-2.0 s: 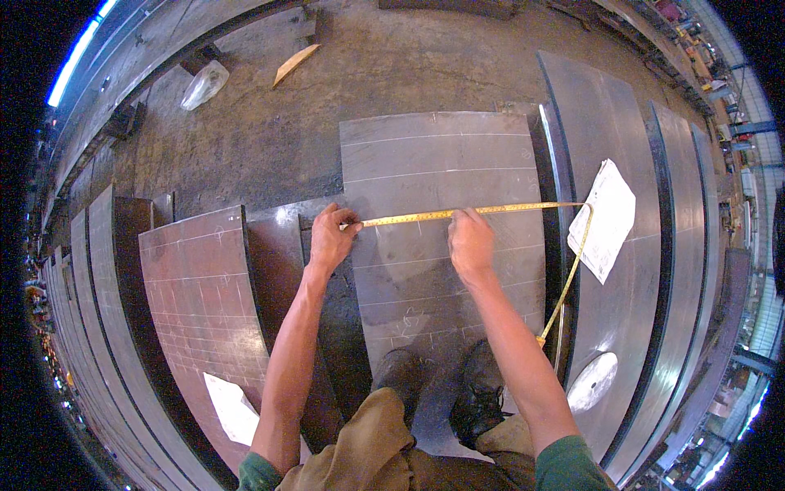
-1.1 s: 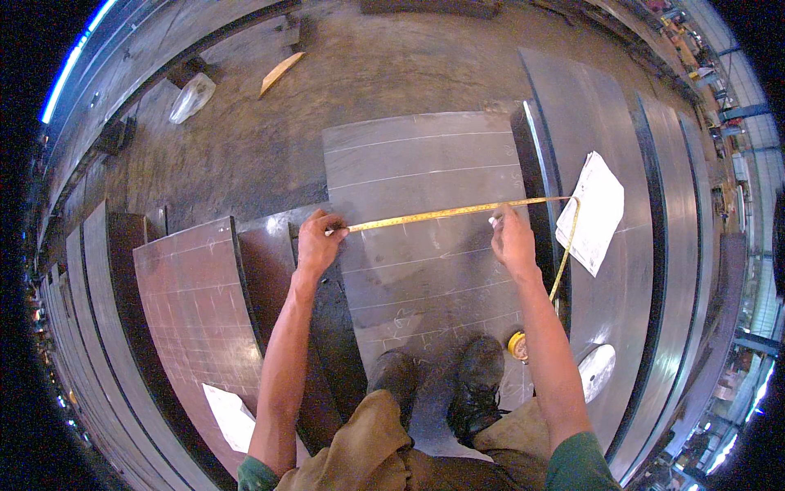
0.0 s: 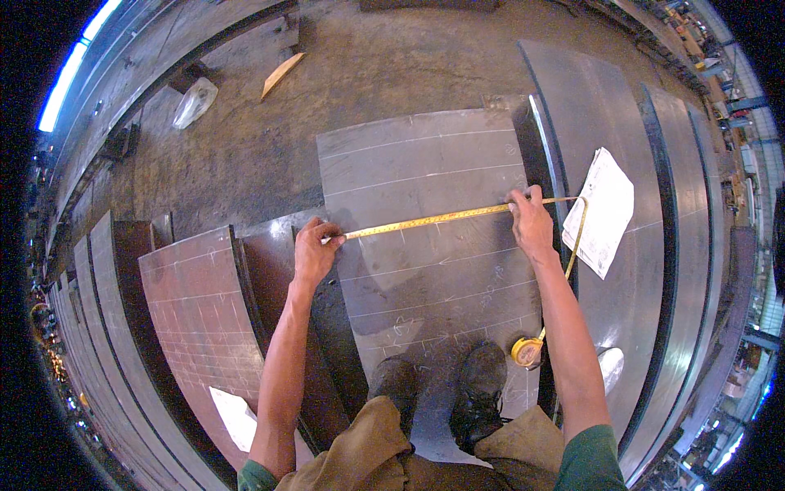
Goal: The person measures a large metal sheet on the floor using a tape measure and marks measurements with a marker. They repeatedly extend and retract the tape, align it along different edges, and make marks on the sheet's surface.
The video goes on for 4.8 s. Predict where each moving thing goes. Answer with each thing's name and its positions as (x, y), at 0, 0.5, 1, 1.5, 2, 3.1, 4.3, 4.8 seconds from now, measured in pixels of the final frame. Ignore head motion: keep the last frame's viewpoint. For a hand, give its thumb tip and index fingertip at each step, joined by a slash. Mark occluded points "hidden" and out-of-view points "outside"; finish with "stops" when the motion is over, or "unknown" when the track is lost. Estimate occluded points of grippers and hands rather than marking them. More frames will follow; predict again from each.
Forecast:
small white chalk marker: hidden hidden hidden hidden hidden (499, 205) (478, 220) (476, 220)
right hand: (516, 209)/(511, 196) (515, 209)/(512, 196) (517, 209)/(513, 198) (514, 209)/(512, 198) (512, 206)/(509, 195) (500, 206)/(500, 202) (483, 225)/(486, 218) (478, 223)/(479, 216)

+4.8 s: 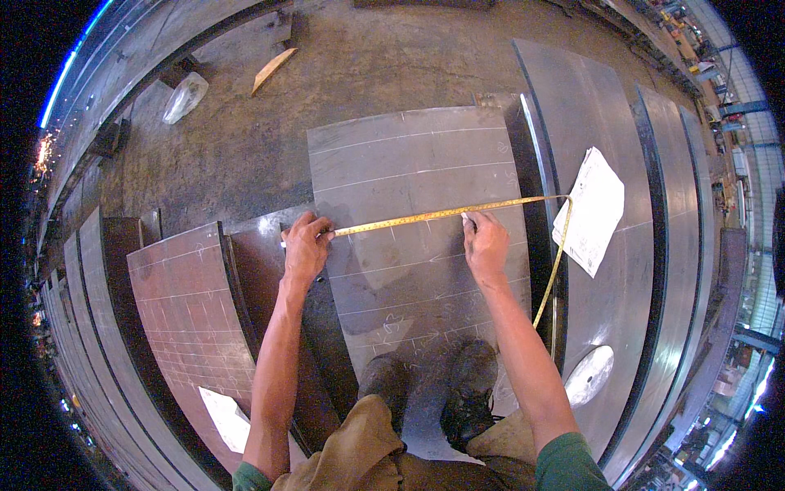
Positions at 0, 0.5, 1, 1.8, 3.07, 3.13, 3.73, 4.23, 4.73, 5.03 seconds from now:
small white chalk marker: (466, 217) (465, 217) (464, 215) (501, 232) hidden hidden (522, 193) (522, 193) (520, 209) (519, 218)
right hand: (469, 221)/(470, 214) (464, 223)/(467, 216) (464, 222)/(466, 220) (504, 234)/(510, 232) (520, 203)/(521, 194) (520, 203)/(521, 194) (508, 204)/(507, 199) (509, 202)/(508, 198) (510, 205)/(511, 194) (516, 222)/(524, 208)

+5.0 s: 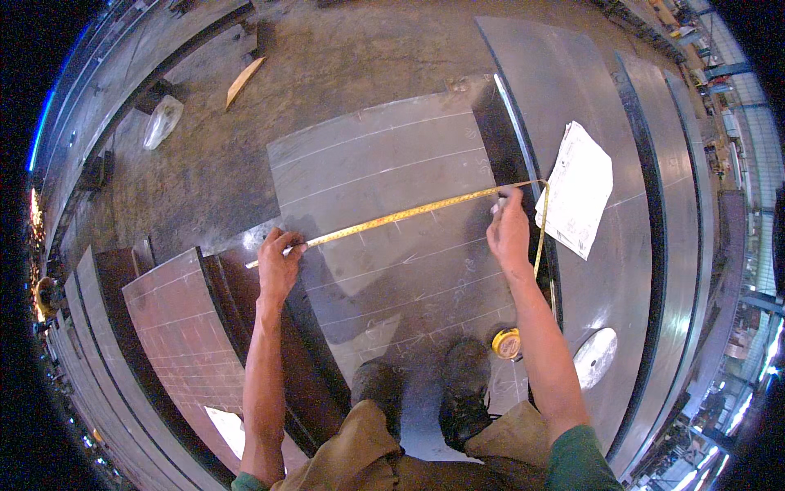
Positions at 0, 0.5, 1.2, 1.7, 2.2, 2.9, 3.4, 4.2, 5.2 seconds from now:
yellow tape measure: (410, 212) (410, 212) (409, 213) (409, 213) (411, 210) (434, 192) (421, 229) (396, 135) (463, 186)
small white chalk marker: (497, 206) (483, 202) (477, 202) hidden hidden hidden hidden hidden hidden
left hand: (303, 247)/(299, 240) (304, 247)/(299, 240) (303, 249)/(299, 241) (302, 248)/(299, 241) (303, 245)/(299, 239) (295, 244)/(290, 239) (295, 346)/(290, 344) (182, 343)/(185, 345) (267, 315)/(265, 315)
right hand: (495, 211)/(502, 195) (487, 207)/(488, 196) (480, 205)/(482, 200) (478, 205)/(479, 205) (507, 234)/(508, 227) (564, 384)/(561, 362) (486, 344)/(503, 322) (500, 329)/(465, 334) (511, 346)/(498, 334)

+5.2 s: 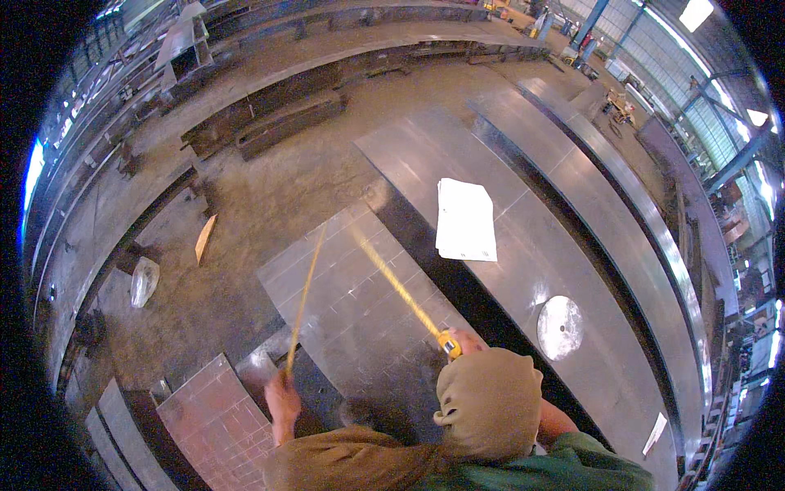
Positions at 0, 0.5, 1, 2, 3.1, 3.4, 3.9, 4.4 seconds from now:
yellow tape measure: (372, 253) (359, 260) (350, 253) (338, 234) (312, 262) (306, 270) stops
stack of paper technical drawings: (466, 220) (466, 220) (466, 220) (466, 220) (412, 203) (392, 197) stops
left hand: (289, 376)/(287, 379) (307, 395)/(307, 392) (306, 395)/(303, 391) (257, 390)/(257, 389) (241, 339)/(242, 337) (245, 342)/(245, 338) (252, 340)/(252, 334) (253, 337)/(254, 332)
right hand: (448, 329)/(443, 331) (450, 349)/(447, 343) (445, 332)/(452, 312) (418, 317)/(428, 294) (436, 254)/(435, 256) stops

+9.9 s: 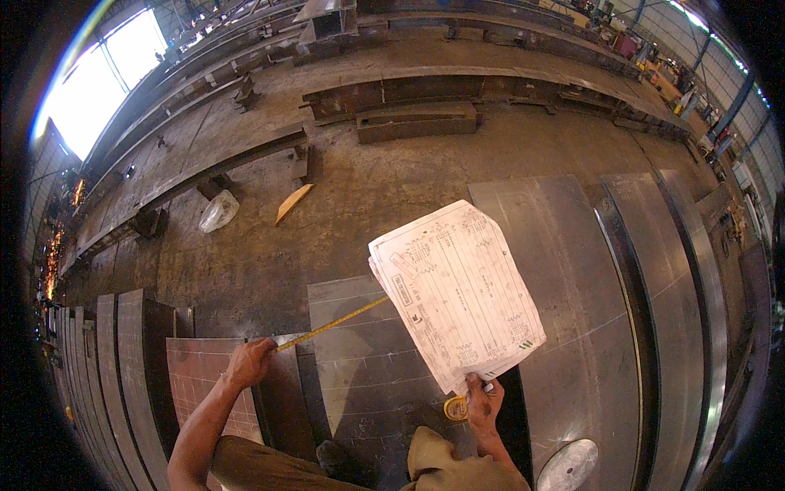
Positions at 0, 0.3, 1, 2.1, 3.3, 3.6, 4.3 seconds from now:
yellow tape measure: (348, 317) (348, 317) (364, 306) (417, 341) stops
small white chalk marker: (488, 385) (487, 386) (515, 371) hidden hidden hidden hidden
stack of paper technical drawings: (457, 295) (457, 295) (525, 292) (541, 325) stops
left hand: (270, 354)/(272, 349) (270, 353)/(272, 349) (268, 351)/(270, 347) (338, 352)/(340, 348) (361, 350)/(359, 347) stops
right hand: (470, 375)/(468, 369) (470, 375)/(469, 368) (509, 356)/(504, 360) (438, 408)/(456, 385) (443, 404)/(463, 382) stops

